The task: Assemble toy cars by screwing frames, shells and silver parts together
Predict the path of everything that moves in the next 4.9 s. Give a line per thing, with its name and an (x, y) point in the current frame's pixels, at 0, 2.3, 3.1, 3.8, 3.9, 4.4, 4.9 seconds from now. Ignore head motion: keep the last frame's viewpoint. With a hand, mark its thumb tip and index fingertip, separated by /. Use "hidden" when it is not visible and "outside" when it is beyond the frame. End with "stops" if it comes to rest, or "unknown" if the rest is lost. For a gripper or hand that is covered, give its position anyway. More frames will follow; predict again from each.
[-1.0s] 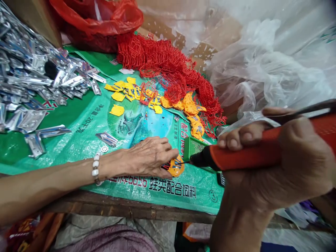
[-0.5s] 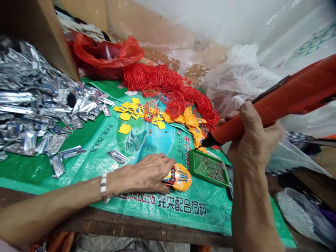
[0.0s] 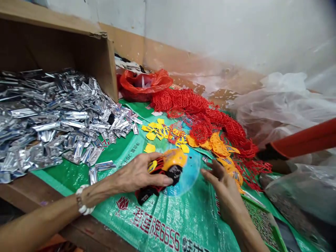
orange and black toy car: (160, 173) (180, 192) (178, 190) (182, 197) (184, 198) (188, 210) (200, 219)
silver side panel: (105, 166) (199, 199) (191, 198) (198, 211) (198, 210) (197, 215) (214, 225)
left hand: (173, 182)/(170, 164) (197, 221)/(172, 174) (193, 215)/(166, 174) (197, 226)/(171, 177) (197, 219)/(174, 177) (200, 208)/(183, 183) (209, 222)/(202, 197)
right hand: (201, 165)/(208, 157) (199, 198)/(198, 193) (194, 200)/(194, 194) (198, 208)/(192, 202) (197, 209)/(192, 208) (197, 228)/(197, 195) (203, 236)/(206, 212)

